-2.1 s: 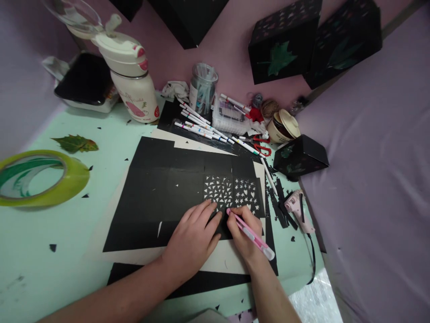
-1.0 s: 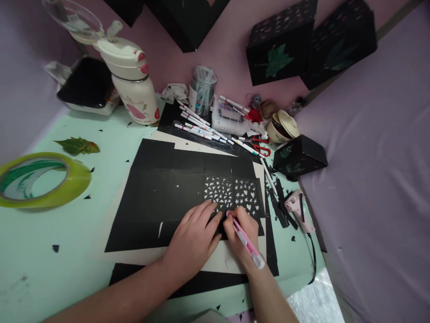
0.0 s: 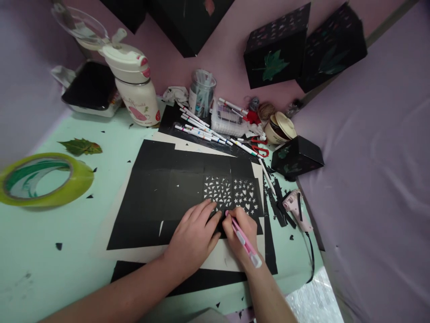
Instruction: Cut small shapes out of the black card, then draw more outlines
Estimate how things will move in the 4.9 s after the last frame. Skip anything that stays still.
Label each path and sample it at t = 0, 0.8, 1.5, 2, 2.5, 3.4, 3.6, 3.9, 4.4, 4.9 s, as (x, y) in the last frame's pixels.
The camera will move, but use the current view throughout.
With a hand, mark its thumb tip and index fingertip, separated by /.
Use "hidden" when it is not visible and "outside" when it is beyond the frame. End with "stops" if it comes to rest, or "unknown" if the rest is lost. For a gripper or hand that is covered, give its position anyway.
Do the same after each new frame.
pink pen-style craft knife: (245, 240) (255, 218) (250, 221) (250, 221) (252, 220) (252, 221) (250, 221) (250, 221) (254, 221) (250, 222)
right hand: (229, 216)/(228, 223) (235, 210)/(233, 215) (231, 213)/(229, 217) (230, 213)/(228, 217) (231, 213)/(232, 218) (232, 214)/(231, 218) (231, 214)/(229, 218) (231, 214)/(231, 219) (233, 212)/(236, 220) (230, 215)/(229, 218)

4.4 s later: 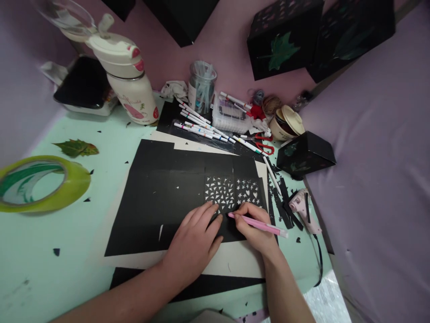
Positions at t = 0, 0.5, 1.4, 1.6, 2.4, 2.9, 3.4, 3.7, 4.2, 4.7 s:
pink pen-style craft knife: (259, 225) (254, 226) (253, 228) (257, 226) (266, 226) (251, 234) (248, 239) (246, 242) (243, 246) (243, 246)
right hand: (236, 215)/(239, 223) (233, 218)/(232, 222) (232, 220)/(231, 222) (237, 215)/(235, 215) (242, 211)/(241, 216) (232, 217)/(231, 221) (231, 219)/(229, 221) (229, 219)/(227, 221) (227, 222)/(225, 226) (229, 222)/(226, 225)

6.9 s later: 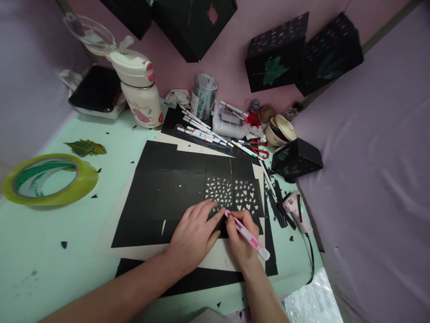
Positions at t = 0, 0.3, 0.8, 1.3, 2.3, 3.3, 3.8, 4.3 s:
pink pen-style craft knife: (247, 235) (248, 236) (252, 236) (247, 233) (253, 222) (266, 224) (274, 224) (261, 209)
left hand: (215, 227)/(225, 210) (215, 228)/(225, 210) (216, 229)/(221, 211) (216, 223)/(221, 212) (222, 206)/(223, 212) (224, 219)/(232, 213) (219, 223)/(224, 214) (218, 223)/(225, 215)
right hand: (230, 217)/(230, 221) (231, 217)/(230, 222) (235, 216)/(234, 221) (229, 216)/(228, 220) (239, 213)/(234, 211) (252, 211)/(250, 208) (254, 210)/(251, 206) (241, 203)/(239, 206)

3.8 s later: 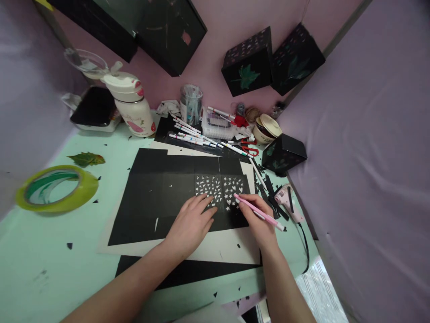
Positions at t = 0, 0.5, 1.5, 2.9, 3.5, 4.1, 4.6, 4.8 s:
pink pen-style craft knife: (259, 214) (248, 202) (243, 209) stops
right hand: (241, 203)/(239, 199) (229, 197)/(228, 200) (227, 206)/(227, 207) stops

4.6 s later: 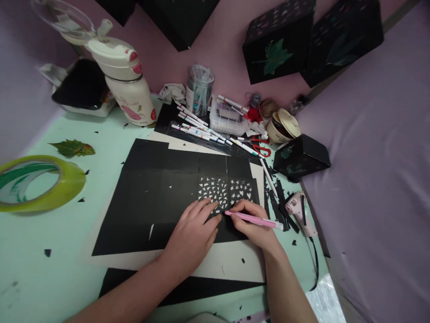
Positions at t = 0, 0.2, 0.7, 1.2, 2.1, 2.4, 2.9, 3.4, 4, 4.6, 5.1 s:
pink pen-style craft knife: (254, 219) (253, 219) (256, 218) (254, 220) (256, 224) (253, 227) (251, 227) (242, 244) (242, 249) (241, 248) (256, 243)
right hand: (234, 217)/(232, 217) (233, 215)/(232, 217) (234, 215)/(235, 217) (233, 216)/(232, 217) (234, 212)/(233, 215) (232, 214)/(232, 218) (231, 214)/(231, 218) (227, 220)/(225, 225) (227, 221)/(224, 228) (228, 222)/(223, 228) (237, 219)/(235, 223)

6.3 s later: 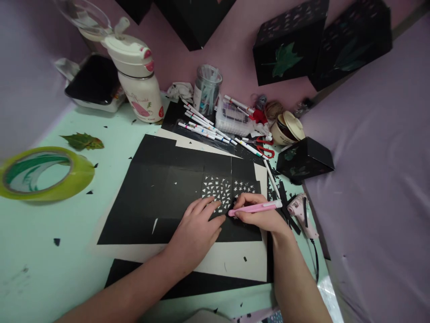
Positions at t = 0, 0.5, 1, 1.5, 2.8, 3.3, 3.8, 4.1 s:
pink pen-style craft knife: (255, 208) (254, 207) (256, 206) (254, 206) (256, 207) (257, 219) stops

